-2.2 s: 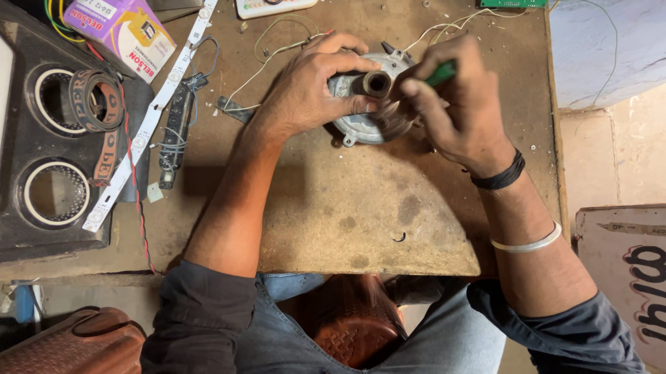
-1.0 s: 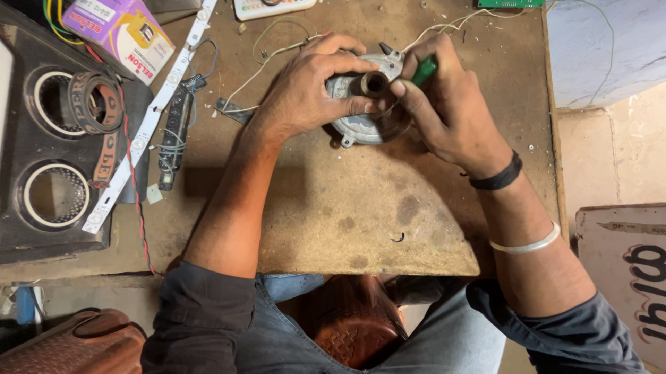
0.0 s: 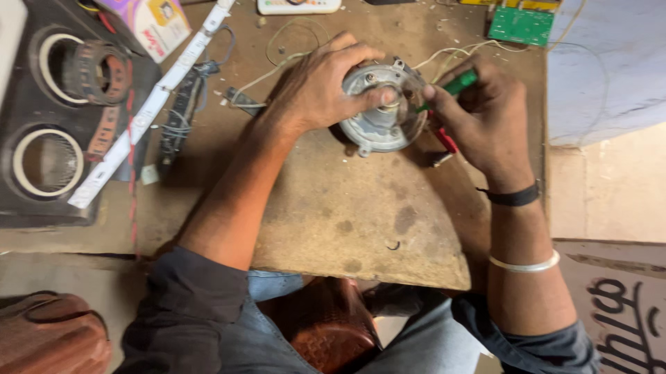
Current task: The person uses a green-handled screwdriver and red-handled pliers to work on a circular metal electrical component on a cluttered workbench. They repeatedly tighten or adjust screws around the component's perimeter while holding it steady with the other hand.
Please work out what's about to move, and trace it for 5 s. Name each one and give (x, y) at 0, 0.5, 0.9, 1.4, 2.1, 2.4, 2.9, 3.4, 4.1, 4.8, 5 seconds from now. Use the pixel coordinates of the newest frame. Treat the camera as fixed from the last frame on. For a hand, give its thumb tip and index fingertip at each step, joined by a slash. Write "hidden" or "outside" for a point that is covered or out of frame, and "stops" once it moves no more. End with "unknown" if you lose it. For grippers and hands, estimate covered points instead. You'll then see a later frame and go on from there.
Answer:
green-handled screwdriver: (445, 92) (460, 85) (458, 84) (431, 105) (437, 113) (443, 116) (442, 130) (437, 112) (439, 110) (451, 98) (466, 72)
round grey metal component: (382, 106) (385, 108) (384, 106) (383, 107) (392, 104) (389, 106) (385, 109) (393, 106) (393, 107) (392, 104) (387, 88)
left hand: (391, 105)/(375, 60) (398, 106)/(378, 62) (399, 105)/(377, 62) (399, 103)/(377, 61) (407, 101)/(384, 63) (404, 101)/(382, 62) (400, 105)/(382, 69) (407, 105)/(375, 59) (410, 105)/(377, 64) (409, 125)/(397, 59) (404, 104)/(368, 48)
right hand: (431, 88)/(445, 91) (454, 72)/(465, 83) (446, 76)/(458, 84) (429, 99)/(441, 107) (430, 101)/(444, 114) (432, 104)/(442, 111) (426, 110)/(440, 121) (424, 107)/(439, 119) (429, 100)/(443, 117) (437, 86)/(454, 101) (455, 71)/(480, 60)

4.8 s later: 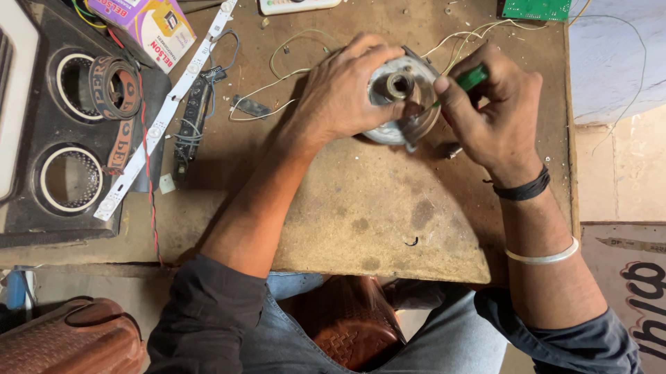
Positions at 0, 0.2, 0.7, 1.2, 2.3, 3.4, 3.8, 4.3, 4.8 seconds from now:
green-handled screwdriver: (456, 88) (470, 60) (503, 37) (491, 46) (500, 47) (484, 56) (486, 59) (475, 61) (472, 61)
round grey metal component: (395, 99) (389, 82) stops
left hand: (414, 119)/(398, 51) (408, 97)/(368, 42) (402, 109)/(371, 36) (408, 105)/(373, 31) (405, 107)/(373, 35) stops
right hand: (440, 77)/(459, 91) (459, 60)/(484, 47) (492, 33)/(528, 3) (482, 45)/(509, 26) (489, 42)/(514, 36) (475, 52)/(501, 41) (489, 46)/(517, 32) (471, 49)/(501, 37) (471, 49)/(497, 37)

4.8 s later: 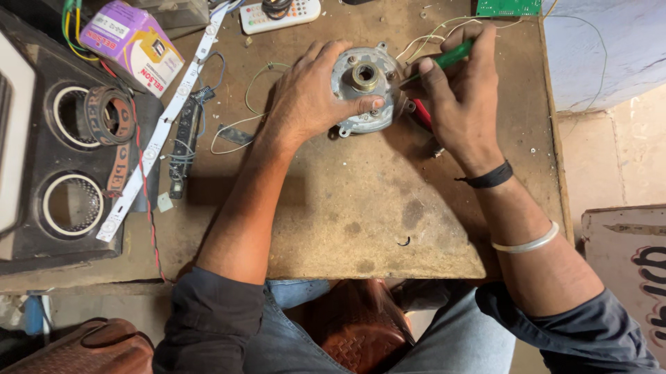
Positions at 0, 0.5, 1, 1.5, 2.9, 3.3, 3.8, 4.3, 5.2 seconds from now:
green-handled screwdriver: (437, 63) (433, 66) (428, 66) (426, 67) (423, 73) (425, 72) (465, 44) (435, 57) (460, 48)
left hand: (382, 110)/(349, 45) (382, 111)/(348, 46) (379, 110)/(346, 45) (380, 110)/(346, 45) (368, 131)/(336, 51) (365, 130)/(335, 53) (362, 128)/(340, 51) stops
right hand: (435, 52)/(457, 38) (429, 56)/(452, 44) (422, 62)/(444, 50) (416, 63)/(439, 54) (420, 65)/(441, 58) (411, 63)/(433, 53) (455, 37)/(473, 28) (429, 50)/(451, 37) (439, 46)/(459, 37)

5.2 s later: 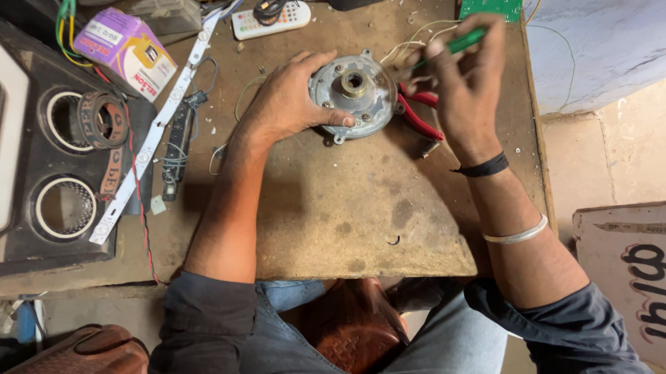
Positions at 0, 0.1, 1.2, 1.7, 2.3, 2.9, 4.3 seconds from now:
green-handled screwdriver: (445, 51) (419, 68) (406, 74) (412, 73) (391, 90) (399, 83) (390, 78)
round grey metal component: (352, 96) (352, 94) (352, 94) (353, 95) (350, 94) (354, 94) (328, 105)
left hand: (353, 130)/(330, 53) (352, 131)/(331, 54) (353, 130)/(329, 51) (355, 130)/(330, 51) (351, 132)/(330, 53) (354, 128)/(333, 52) (337, 124)/(314, 58)
right hand: (425, 49)/(444, 41) (416, 54)/(436, 45) (399, 69)/(418, 54) (404, 63)/(426, 53) (383, 83)/(403, 70) (391, 77)/(411, 65) (373, 85)/(393, 53)

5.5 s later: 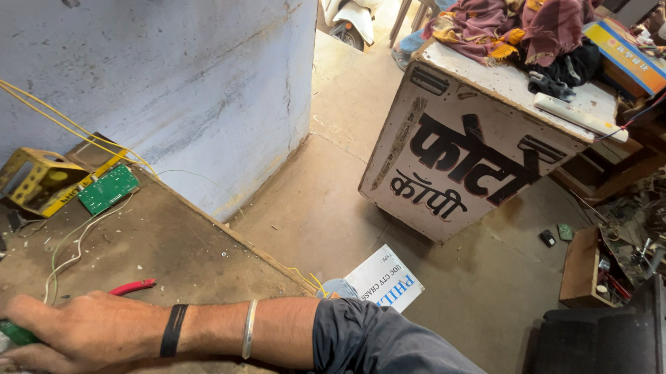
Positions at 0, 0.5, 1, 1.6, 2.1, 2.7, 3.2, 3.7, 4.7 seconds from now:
green-handled screwdriver: (15, 332) (16, 333) (17, 334) (18, 342) (21, 318) (5, 348) outside (2, 320) (31, 327)
right hand: (12, 364)/(23, 327) (25, 350)/(1, 333) outside/(8, 309) (3, 332)/(16, 312) outside/(5, 305) outside outside (6, 337)/outside (27, 336)/outside

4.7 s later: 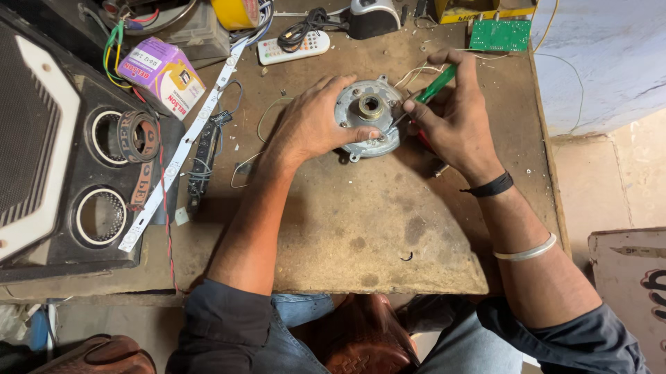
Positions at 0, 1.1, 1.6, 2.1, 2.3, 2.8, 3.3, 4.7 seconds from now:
green-handled screwdriver: (423, 98) (433, 88) (433, 89) (438, 86) (432, 90) (420, 97) (425, 93) (415, 93)

